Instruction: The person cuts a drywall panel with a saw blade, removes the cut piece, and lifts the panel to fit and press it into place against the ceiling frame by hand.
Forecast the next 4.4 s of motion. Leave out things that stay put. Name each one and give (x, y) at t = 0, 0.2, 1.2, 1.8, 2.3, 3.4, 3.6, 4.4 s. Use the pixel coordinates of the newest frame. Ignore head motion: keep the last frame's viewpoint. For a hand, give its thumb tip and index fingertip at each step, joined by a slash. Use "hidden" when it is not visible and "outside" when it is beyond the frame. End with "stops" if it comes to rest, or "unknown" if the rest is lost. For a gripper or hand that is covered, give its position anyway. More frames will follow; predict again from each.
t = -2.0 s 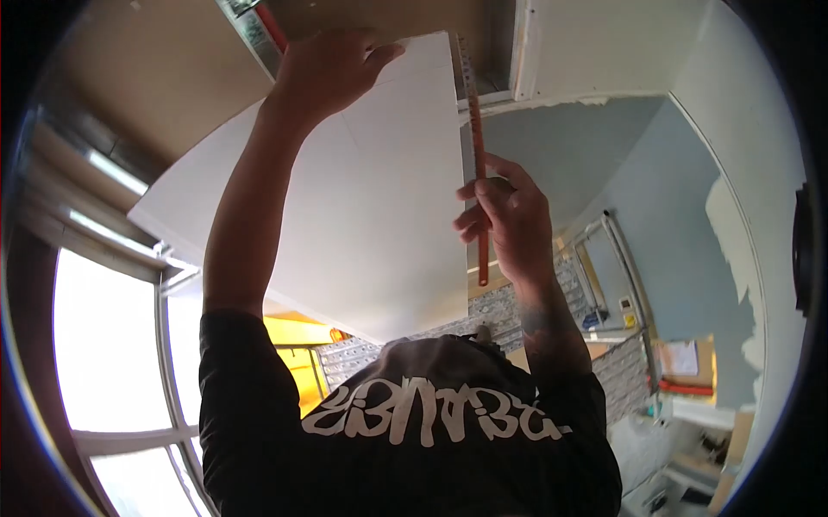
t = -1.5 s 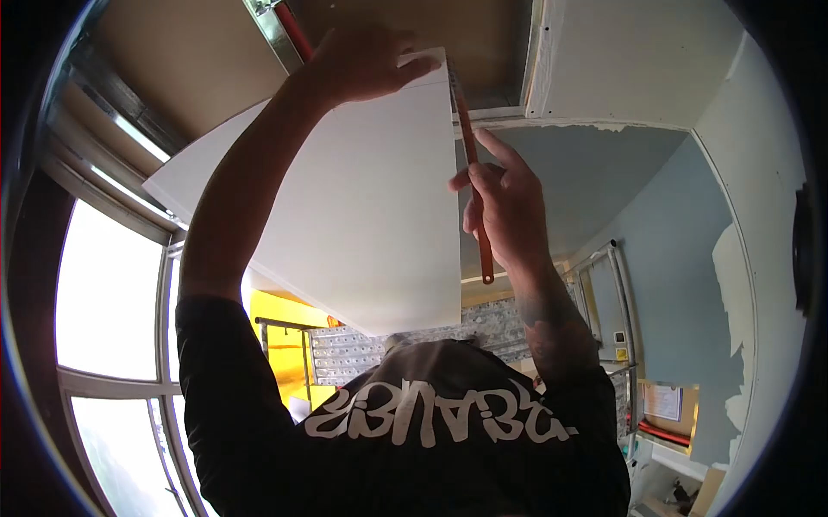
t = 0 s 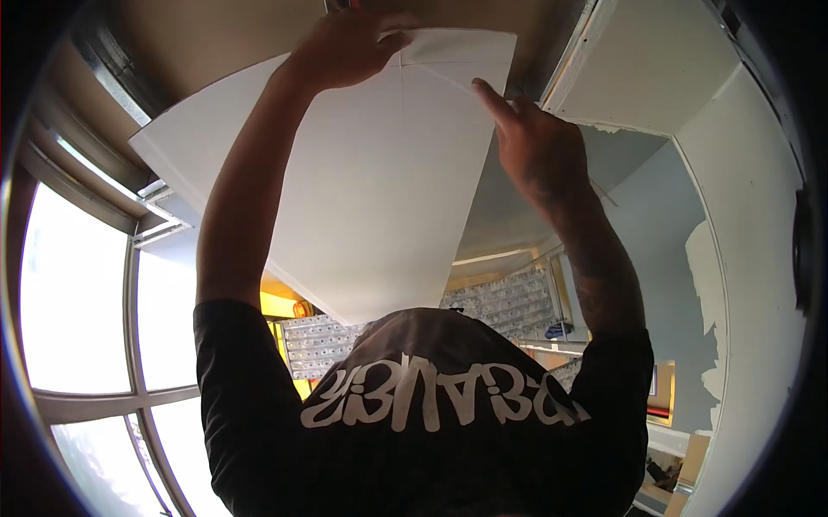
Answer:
large white drywall panel: (356, 187) (351, 168) (379, 189) (380, 196) (380, 195) (379, 171) (379, 177) (382, 177)
orange hacksaw blade: (507, 110) (559, 195) (526, 134) (542, 148) (535, 130) (564, 190) (551, 141) (553, 179)
left hand: (413, 34)/(404, 27) (426, 34)/(412, 28) (521, 65)/(499, 38) (521, 65)/(501, 37) (527, 63)/(511, 35) (522, 59)/(507, 52) (526, 63)/(513, 57) (527, 62)/(508, 52)
right hand: (508, 119)/(487, 86) (568, 174)/(548, 182) (530, 151)/(527, 121) (542, 163)/(526, 131) (536, 138)/(519, 125) (568, 194)/(541, 180) (546, 153)/(526, 140) (554, 184)/(526, 179)

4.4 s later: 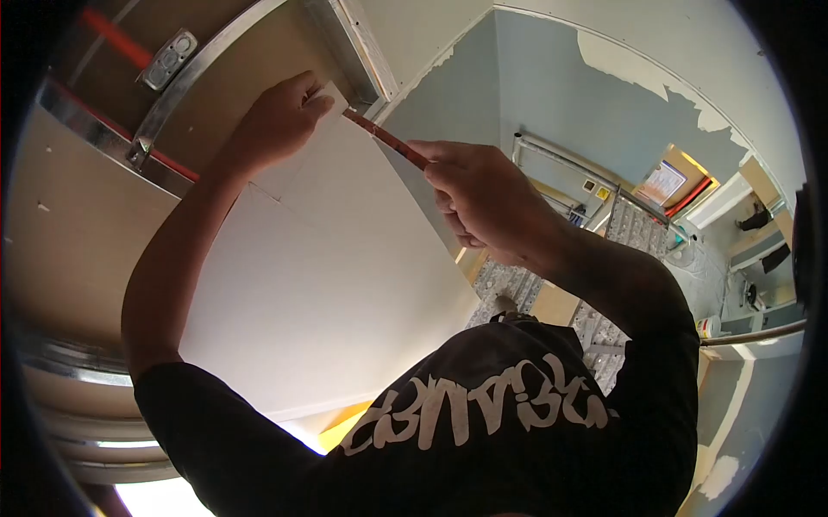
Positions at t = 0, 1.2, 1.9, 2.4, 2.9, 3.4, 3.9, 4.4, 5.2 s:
large white drywall panel: (323, 271) (326, 280) (325, 281) (322, 276) (319, 273) (323, 278) (323, 283) (311, 284) (311, 284)
orange hacksaw blade: (414, 158) (358, 138) (409, 177) (391, 164) (365, 155) (338, 153) (334, 151) (329, 150) (349, 169)
left hand: (324, 97)/(308, 105) (329, 101)/(309, 108) (327, 96)/(305, 107) (340, 99)/(316, 107) (333, 100)/(304, 114) (332, 97)/(301, 114) (323, 98)/(295, 112) (332, 104)/(301, 121) (342, 101)/(311, 115)
right hand: (417, 161)/(398, 178) (377, 149)/(357, 163) (414, 180)/(389, 182) (396, 168)/(376, 168) (372, 169)/(359, 163) (362, 166)/(342, 167) (343, 181)/(330, 157) (342, 158)/(332, 156) (362, 183)/(348, 173)

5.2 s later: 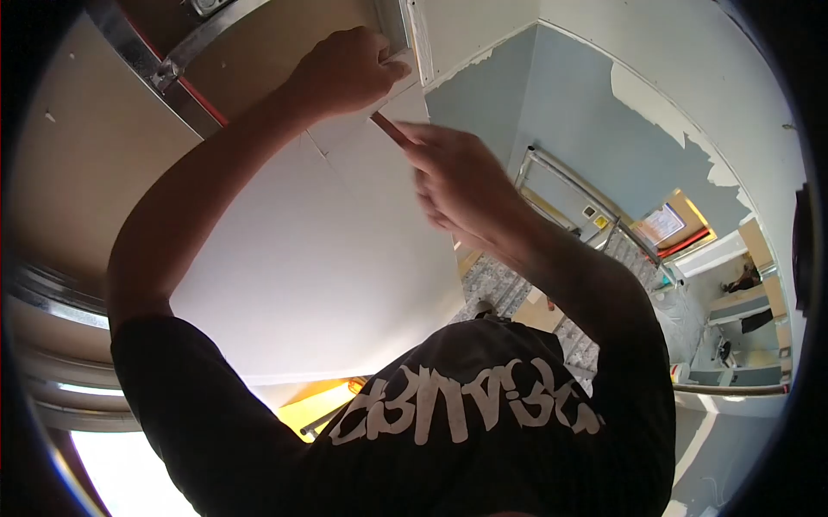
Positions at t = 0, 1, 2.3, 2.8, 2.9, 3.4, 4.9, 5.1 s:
large white drywall panel: (323, 246) (322, 246) (330, 261) (335, 265) (333, 257) (337, 264) (326, 261) (326, 261)
orange hacksaw blade: (395, 134) (376, 140) (384, 154) (418, 181) (456, 210) (440, 200) (401, 185) (446, 159)
left hand: (398, 68)/(362, 75) (394, 69)/(356, 77) (423, 73)/(382, 78) (425, 80)/(383, 86) (423, 75)/(382, 81) (426, 73)/(380, 81) outside/(337, 18) outside/(341, 17)
right hand: (408, 150)/(389, 139) (398, 156)/(379, 151) (406, 168)/(389, 157) (453, 198)/(421, 187) (484, 221)/(451, 207) (457, 215)/(431, 201) (430, 203)/(402, 180) (505, 201)/(480, 165)

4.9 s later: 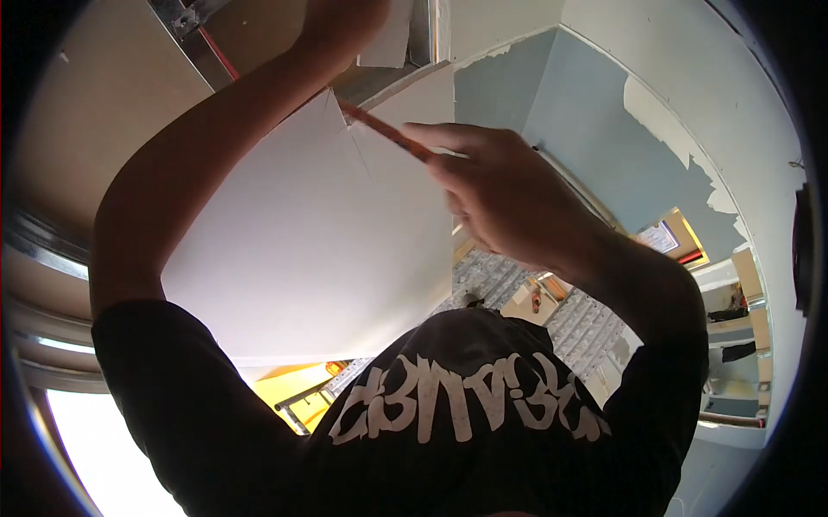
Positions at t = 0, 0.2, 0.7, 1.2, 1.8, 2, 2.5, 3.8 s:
large white drywall panel: (323, 239) (323, 239) (323, 239) (343, 213) (349, 226) (354, 231) (349, 213) (179, 272)
orange hacksaw blade: (414, 147) (461, 129) (558, 175) (651, 239) (583, 325) (596, 322) hidden hidden
small white drywall piece: (387, 36) (395, 30) (398, 40) (526, 208) (559, 271) (559, 271) hidden hidden
left hand: outside outside outside/(382, 6) (396, 86)/(381, 70) (337, 85)/(310, 78) (358, 88)/(317, 84) (339, 110)/(315, 84) unknown
right hand: (444, 165)/(416, 142) (519, 172)/(495, 138) (574, 226)/(566, 212) (638, 280)/(638, 272) (573, 339)/(572, 340) (585, 328)/(591, 335) (512, 245)/(515, 231) (436, 248)/(442, 219)

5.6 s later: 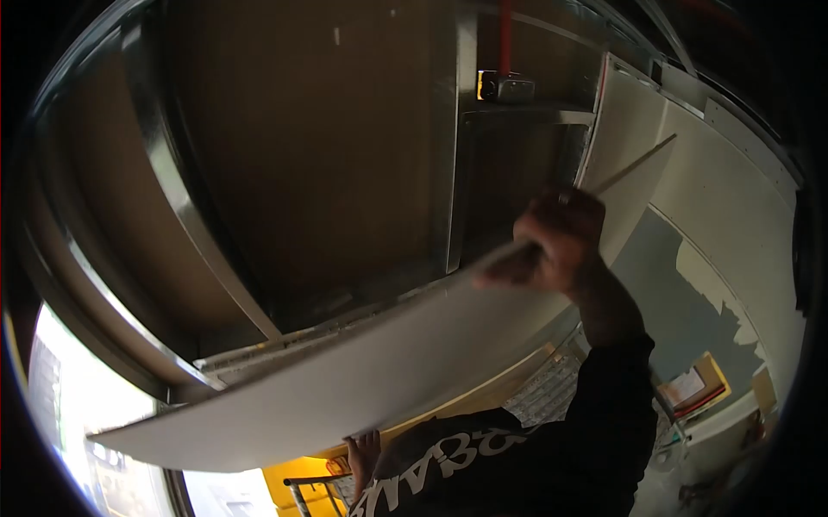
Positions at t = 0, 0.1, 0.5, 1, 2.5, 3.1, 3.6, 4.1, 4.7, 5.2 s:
large white drywall panel: (375, 368) (374, 385) (288, 340) (229, 319) (262, 304) (252, 308) (211, 289) (186, 257) (286, 199) (402, 174)
left hand: (364, 439)/(365, 431) (340, 444)/(352, 437) (321, 431)/(321, 420) (258, 374)/(281, 374) (204, 352)/(224, 353) (229, 337)/(230, 349) (246, 335)/(224, 363) (244, 327)/(224, 361) (309, 315)/(225, 335) (298, 315)/(221, 332)
right hand: (478, 278)/(543, 241) (475, 302)/(544, 267) (528, 180)/(551, 168) outside outside outside outside outside outside (562, 233)/(576, 233)

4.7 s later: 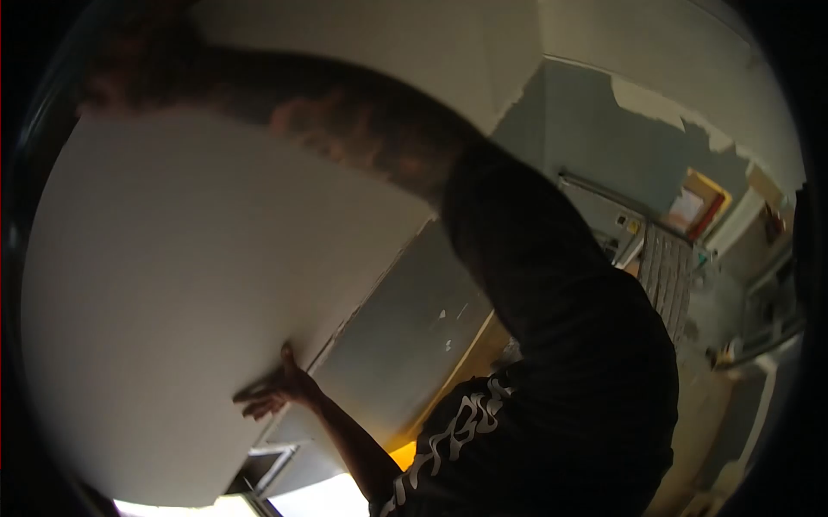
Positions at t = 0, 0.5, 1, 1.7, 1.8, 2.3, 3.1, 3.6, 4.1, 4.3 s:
large white drywall panel: (194, 271) (278, 182) (339, 110) (352, 113) (353, 116) (351, 127) (238, 203) (215, 286) (207, 327) (201, 325)
left hand: (284, 343)/(236, 401) (278, 347)/(233, 401) (297, 336)/(249, 384) (296, 336)/(248, 378) (295, 338)/(248, 381) (280, 336)/(234, 378) (328, 203)/(261, 203) (239, 383)/(210, 410) (240, 394)/(214, 417) (239, 395)/(214, 419)
right hand: (91, 110)/(94, 80) (460, 137)/(476, 128) (474, 135)/(474, 144) (472, 133)/(490, 118) (471, 134)/(489, 114) (464, 148)/(483, 122) (429, 139)/(442, 93) (429, 131)/(440, 106) (390, 174)/(403, 141) (390, 169)/(400, 136)

